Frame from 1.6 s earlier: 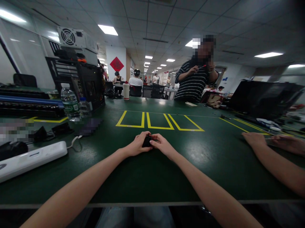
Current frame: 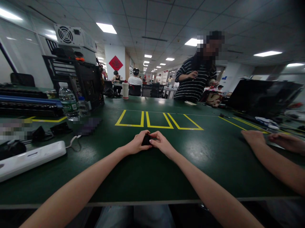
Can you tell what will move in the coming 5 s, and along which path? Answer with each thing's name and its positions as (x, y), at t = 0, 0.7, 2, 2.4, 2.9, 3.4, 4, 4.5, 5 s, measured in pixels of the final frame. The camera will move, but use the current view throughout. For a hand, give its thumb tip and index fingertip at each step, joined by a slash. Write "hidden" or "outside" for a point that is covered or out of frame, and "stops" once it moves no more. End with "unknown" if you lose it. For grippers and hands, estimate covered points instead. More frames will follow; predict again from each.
small black plastic object: (147, 140) (146, 140) (172, 137) (119, 170) (114, 165) (147, 142) (144, 142) (62, 174) (41, 171)
left hand: (151, 146)/(152, 133) (151, 144)/(151, 135) (176, 145)/(175, 134) (123, 184)/(129, 157) (121, 175)/(123, 153) (151, 151)/(151, 137) (147, 150)/(148, 135) (66, 182)/(72, 158) (55, 172)/(59, 152)
right hand: (151, 141)/(151, 137) (155, 144)/(152, 140) (176, 143)/(174, 133) (123, 177)/(122, 164) (119, 169)/(120, 157) (150, 146)/(149, 140) (151, 147)/(148, 135) (82, 158)/(75, 155) (53, 159)/(50, 158)

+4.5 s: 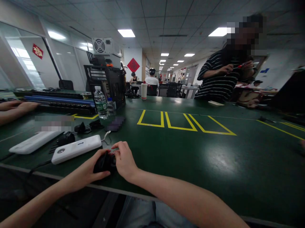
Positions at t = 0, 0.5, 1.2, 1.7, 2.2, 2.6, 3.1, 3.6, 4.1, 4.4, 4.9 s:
small black plastic object: (104, 163) (91, 158) (103, 159) (162, 147) (167, 140) (170, 133) (169, 133) (170, 132) (170, 134) stops
left hand: (107, 170)/(110, 151) (99, 161)/(101, 145) (109, 164)/(109, 145) (168, 157)/(168, 139) (172, 148)/(171, 134) (175, 139)/(176, 127) (173, 139)/(174, 127) (174, 139)/(175, 127) (174, 142)/(174, 129) (174, 143)/(173, 130) (173, 143)/(172, 131)
right hand: (118, 151)/(112, 148) (99, 150)/(95, 149) (108, 161)/(108, 152) (169, 147)/(166, 141) (172, 143)/(169, 137) (174, 136)/(172, 131) (173, 136)/(171, 130) (174, 136)/(172, 130) stops

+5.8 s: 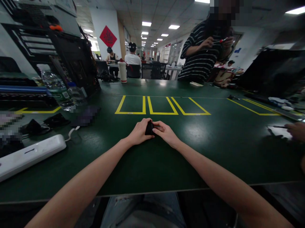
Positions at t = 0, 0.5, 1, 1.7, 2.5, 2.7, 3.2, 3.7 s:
right hand: (154, 130)/(151, 124) (151, 126)/(147, 122) stops

